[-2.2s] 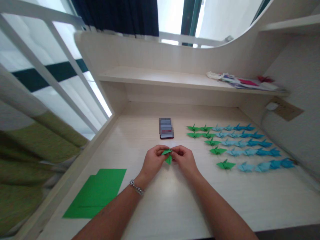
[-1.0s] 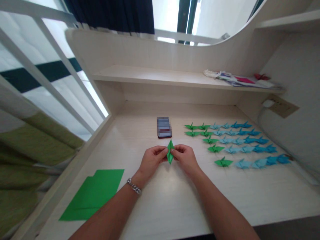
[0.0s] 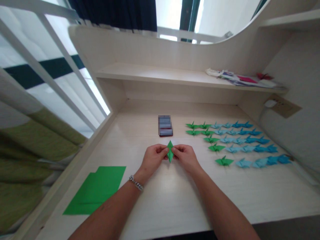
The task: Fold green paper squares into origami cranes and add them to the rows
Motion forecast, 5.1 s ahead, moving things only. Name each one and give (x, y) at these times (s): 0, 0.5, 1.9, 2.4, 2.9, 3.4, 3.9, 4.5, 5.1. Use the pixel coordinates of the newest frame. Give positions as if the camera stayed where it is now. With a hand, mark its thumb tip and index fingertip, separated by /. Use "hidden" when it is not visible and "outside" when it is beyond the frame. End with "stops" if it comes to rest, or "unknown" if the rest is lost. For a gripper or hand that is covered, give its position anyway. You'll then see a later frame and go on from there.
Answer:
partly folded green origami crane: (170, 152) (173, 157) (172, 152) (173, 150) (174, 149) (176, 147) (174, 148) (170, 153) (170, 153)
left hand: (171, 151)/(171, 149) (175, 156)/(174, 155) (172, 152)/(170, 148) (172, 153)/(170, 147) (174, 156)/(173, 149) (176, 160)/(174, 151) (175, 158)/(172, 147) (168, 151)/(168, 149) (171, 152)/(168, 147)
right hand: (171, 150)/(169, 150) (172, 150)/(172, 150) (171, 151)/(170, 149) (172, 148)/(171, 148) (174, 146)/(173, 146) (177, 144)/(175, 144) (174, 147)/(173, 146) (174, 150)/(173, 148) (171, 151)/(174, 149)

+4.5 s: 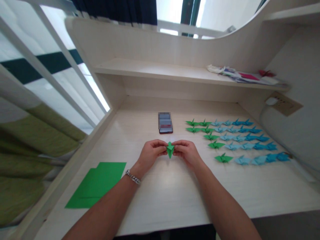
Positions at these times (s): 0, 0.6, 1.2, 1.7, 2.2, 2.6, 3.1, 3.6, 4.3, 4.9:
partly folded green origami crane: (170, 149) (169, 150) (174, 146) (170, 149) (168, 152) (170, 150) (169, 145) (167, 142) (168, 145) (168, 150)
left hand: (168, 147)/(168, 146) (171, 149)/(168, 144) (173, 151)/(172, 155) (167, 145)/(166, 148) (168, 148)/(166, 144) (168, 144)/(166, 139) (168, 145)/(166, 140) (167, 144)/(165, 143) (167, 145)/(166, 142) (169, 146)/(168, 146)
right hand: (174, 146)/(173, 145) (171, 148)/(174, 146) (173, 144)/(173, 147) (172, 144)/(173, 146) (168, 149)/(169, 152) (170, 146)/(170, 150) (173, 144)/(173, 143) (167, 150)/(169, 146) (172, 146)/(170, 144) (170, 147)/(170, 146)

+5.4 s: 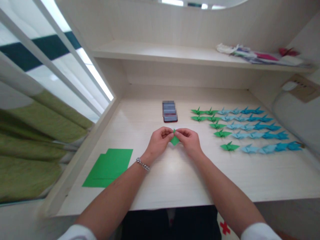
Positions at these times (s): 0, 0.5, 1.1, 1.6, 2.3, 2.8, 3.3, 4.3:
left hand: (175, 135)/(174, 133) (175, 136)/(175, 132) (179, 142)/(177, 133) (179, 140)/(175, 131) (178, 140)/(176, 134) (178, 142)/(175, 140) (178, 140)/(175, 141) (175, 136)/(173, 132)

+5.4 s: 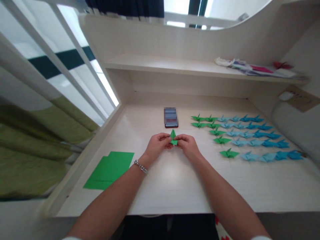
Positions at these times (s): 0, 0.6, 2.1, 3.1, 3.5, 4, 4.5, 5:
right hand: (176, 141)/(174, 140) (174, 142)/(179, 137) (176, 138)/(173, 134) (175, 138)/(176, 136) (174, 141)/(175, 140) (174, 140)/(174, 138) (173, 143)/(174, 140) (171, 147)/(169, 144)

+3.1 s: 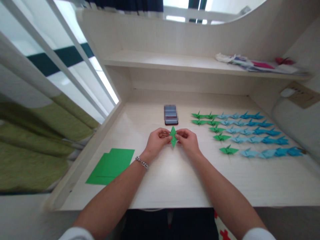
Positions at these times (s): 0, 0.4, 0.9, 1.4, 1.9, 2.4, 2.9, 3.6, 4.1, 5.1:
left hand: (173, 138)/(170, 134) (173, 139)/(170, 135) (173, 138)/(172, 134) (171, 132)/(171, 132) (171, 134)/(171, 137) (170, 133)/(170, 135) (173, 137)/(171, 136) (172, 135)/(169, 133) (174, 140)/(171, 136) (173, 136)/(169, 132)
right hand: (175, 135)/(176, 133) (174, 138)/(175, 137) (174, 137)/(174, 135) (173, 140)/(174, 137) (170, 144)/(169, 141) (171, 140)/(172, 141) (171, 140)/(176, 138) (170, 140)/(174, 136) (175, 135)/(175, 139) (173, 138)/(174, 138)

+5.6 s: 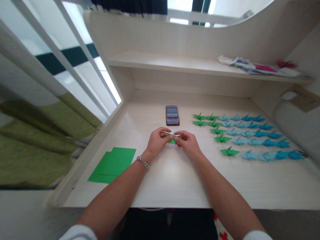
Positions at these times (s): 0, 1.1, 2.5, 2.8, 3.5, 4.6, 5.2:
partly folded green origami crane: (171, 139) (173, 137) (175, 141) (176, 141) (174, 142) (175, 145) (174, 142)
left hand: (175, 137)/(171, 133) (175, 138)/(173, 135) (175, 140)/(175, 139) (175, 141)/(175, 139) (174, 139)/(174, 137) (176, 142)/(174, 138) (174, 140)/(171, 136)

